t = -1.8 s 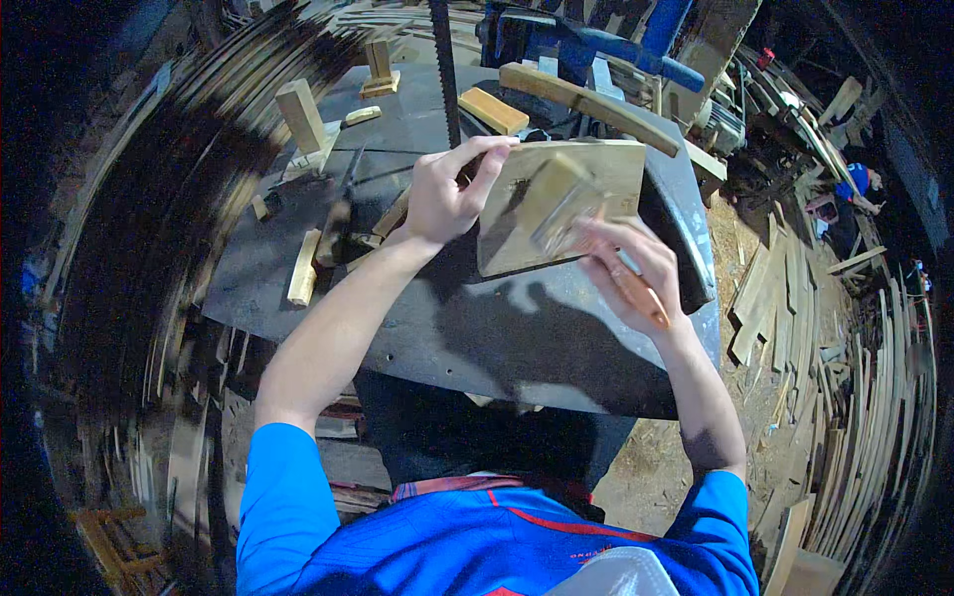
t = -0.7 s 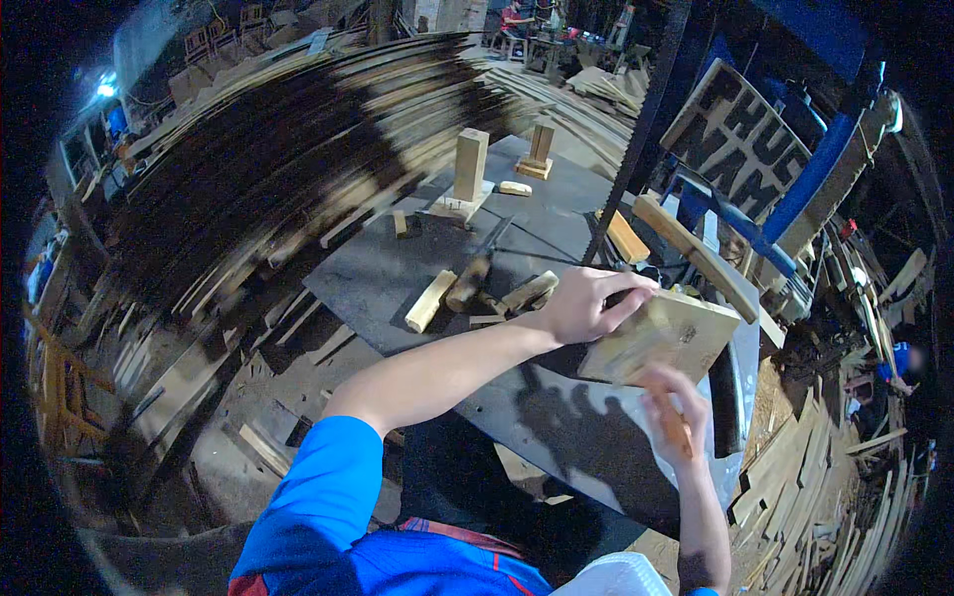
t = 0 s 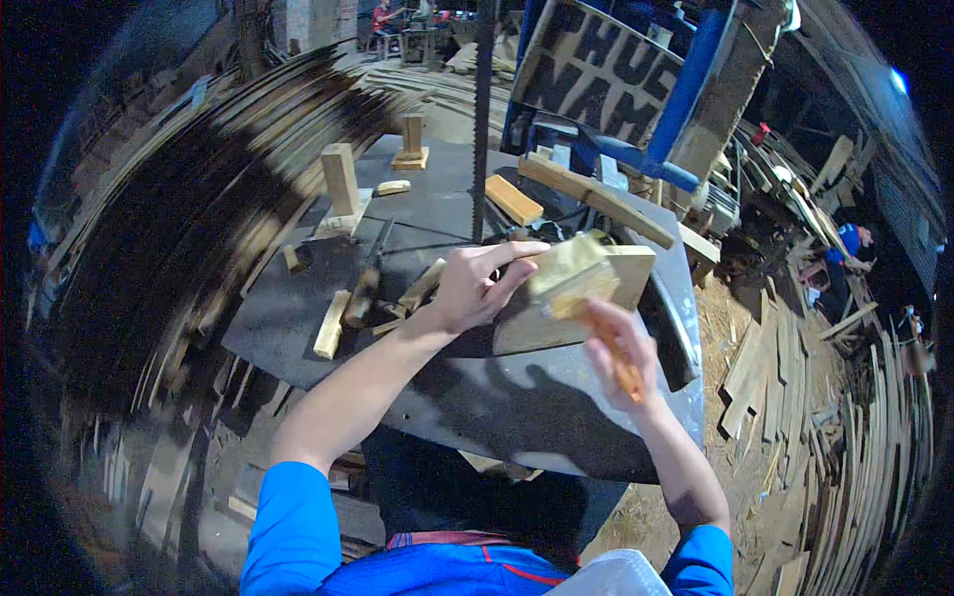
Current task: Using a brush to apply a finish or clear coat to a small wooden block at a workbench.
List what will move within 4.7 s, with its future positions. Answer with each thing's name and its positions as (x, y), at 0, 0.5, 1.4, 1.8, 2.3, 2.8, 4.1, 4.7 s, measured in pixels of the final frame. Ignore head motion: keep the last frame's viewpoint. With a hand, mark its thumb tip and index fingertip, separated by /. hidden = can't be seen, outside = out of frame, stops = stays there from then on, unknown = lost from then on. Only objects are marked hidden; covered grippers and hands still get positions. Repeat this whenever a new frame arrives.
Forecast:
wide paintbrush with orange handle: (592, 310) (551, 343) (593, 327) (607, 320) (585, 360) (615, 336) (612, 315) (608, 322)
left hand: (538, 266)/(543, 249) (526, 255)/(541, 247) (532, 254)/(538, 241) (528, 251)/(535, 241) (526, 246)/(535, 240) (531, 251)/(540, 242) stops
right hand: (586, 340)/(589, 308) (559, 369)/(556, 339) (601, 340)/(597, 319) (609, 325)/(609, 313) (589, 356)/(587, 352) (626, 333)/(613, 330) (613, 335)/(616, 308) (613, 341)/(609, 313)

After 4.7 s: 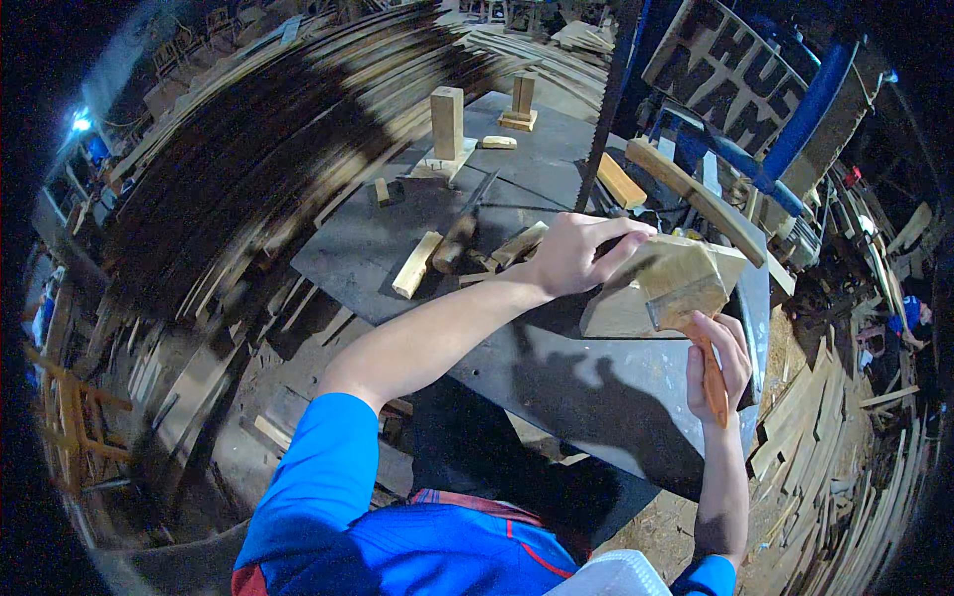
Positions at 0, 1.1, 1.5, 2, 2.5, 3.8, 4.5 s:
wide paintbrush with orange handle: (695, 325) (733, 298) (712, 310) (730, 308) (659, 337) (678, 334) (703, 311)
right hand: (694, 345)/(698, 316) (736, 312)/(737, 294) (716, 325)/(714, 308) (730, 323)/(732, 302) (676, 346)/(669, 335) (687, 341)/(682, 332) (693, 334)/(701, 311)

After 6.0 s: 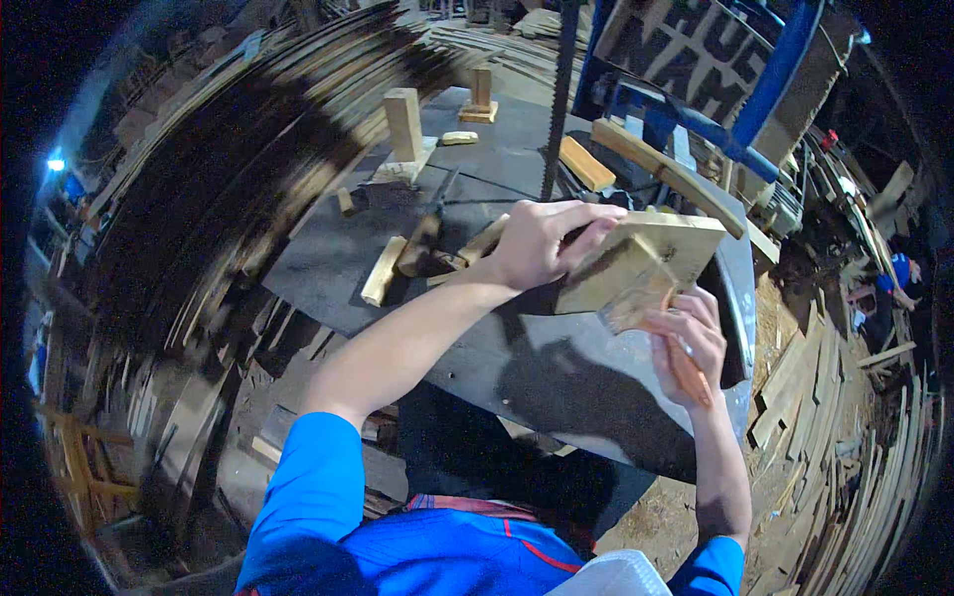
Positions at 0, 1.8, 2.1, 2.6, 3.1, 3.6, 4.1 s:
wide paintbrush with orange handle: (657, 316) (634, 323) (746, 289) (677, 308) (752, 290) (746, 274) (708, 292)
wooden board with two mortise holes: (638, 264) (648, 264) (640, 264) (648, 257) (671, 270) (671, 270) (647, 250)
left hand: (605, 225)/(615, 214) (624, 242)/(632, 221) (620, 236)/(630, 220) (623, 232)/(630, 209) (644, 298)/(665, 265) (579, 520)/(631, 441) (625, 238)/(628, 204)
right hand: (653, 334)/(645, 323) (631, 349)/(620, 336) (739, 295)/(733, 290) (672, 326)/(670, 318) (742, 300)/(746, 286) (744, 306)/(749, 285) (724, 311)/(714, 295)

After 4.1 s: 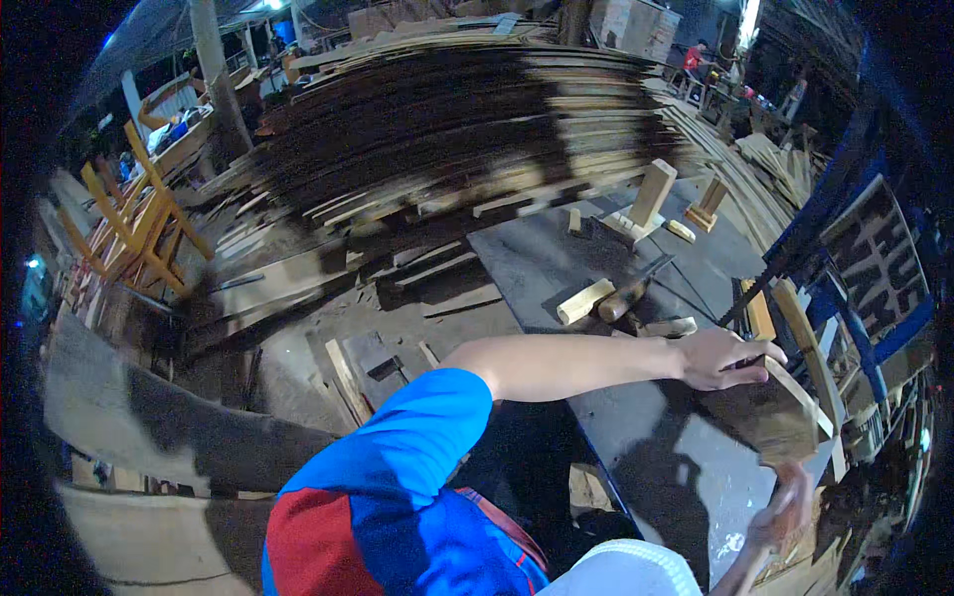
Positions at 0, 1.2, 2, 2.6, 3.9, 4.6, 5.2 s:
wide paintbrush with orange handle: (787, 459) (814, 456) (804, 444) (793, 460) (764, 527) (777, 446) (786, 570)
wooden board with two mortise holes: (766, 402) (760, 396) (751, 401) (756, 408) (748, 371) stops
left hand: (761, 383)/(774, 359) (750, 353)/(759, 343) (740, 390)/(746, 365) (740, 396)/(746, 370) (751, 325)/(740, 318) stops
right hand: (791, 479)/(789, 464) (797, 460)/(810, 449) (813, 472)/(816, 446) (794, 480)/(802, 467) (769, 521)/(766, 534) (777, 440)/(773, 452) (778, 568)/(782, 578)

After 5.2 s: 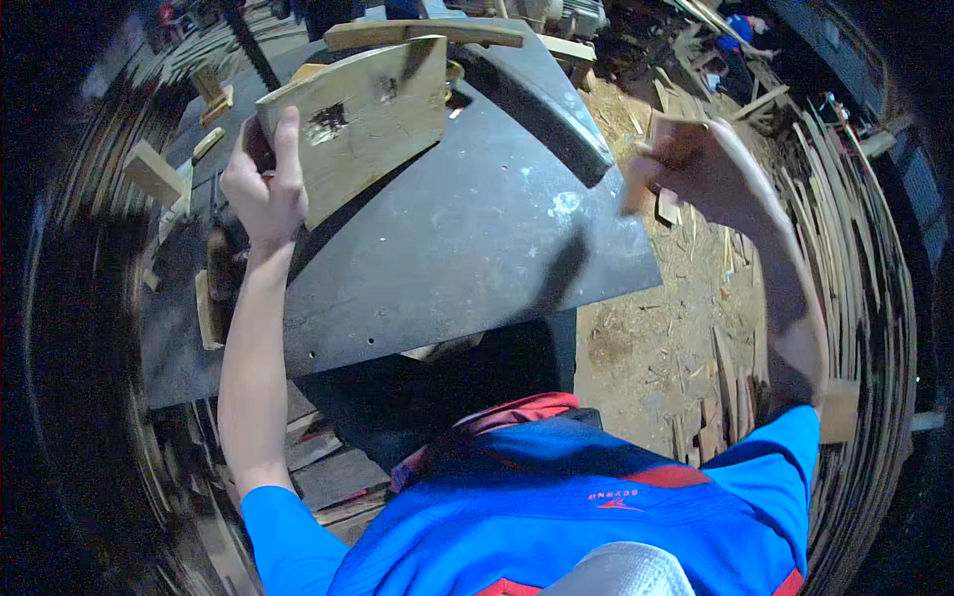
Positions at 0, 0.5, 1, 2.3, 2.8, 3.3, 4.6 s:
wide paintbrush with orange handle: (653, 167) (720, 208) (339, 295) (689, 152) (609, 90) (590, 85) (545, 97)
long curved black piece: (543, 113) (543, 113) (543, 113) (543, 113) (543, 113) (543, 88) (509, 65)
right hand: (643, 175)/(661, 175) (697, 221)/(702, 216) (330, 307)/(357, 295) (681, 160)/(682, 160) (578, 104)/(592, 90) (579, 105)/(585, 83) (547, 83)/(560, 101)

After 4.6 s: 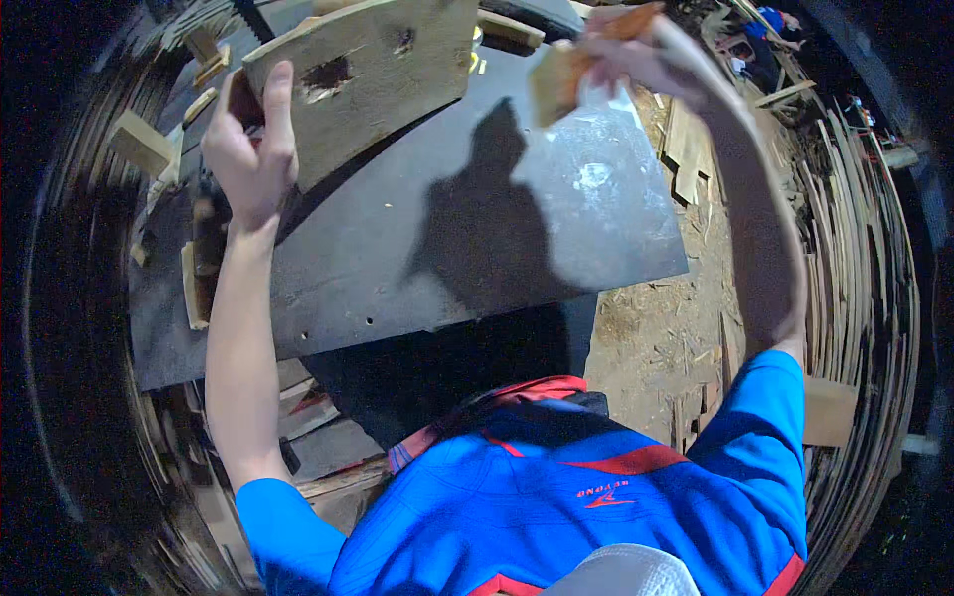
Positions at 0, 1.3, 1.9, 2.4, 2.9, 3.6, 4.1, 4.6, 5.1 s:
wide paintbrush with orange handle: (587, 60) (606, 43) (620, 55) (522, 30) (550, 12) (553, 22) (624, 45) (614, 52) (578, 3)
left hand: (287, 61)/(280, 84) (290, 66)/(283, 74) (306, 54)/(297, 59) (293, 64)/(288, 69) (294, 66)/(286, 70) (301, 64)/(294, 71) (300, 62)/(292, 67) (290, 67)/(283, 74) (319, 67)/(303, 65)
right hand: (592, 45)/(603, 66) (602, 23)/(605, 39) (601, 31)/(621, 38) (516, 11)/(527, 28) outside/(557, 15) (531, 8)/(555, 12) (593, 29)/(611, 30) (617, 27)/(630, 33) (572, 16)/(566, 9)

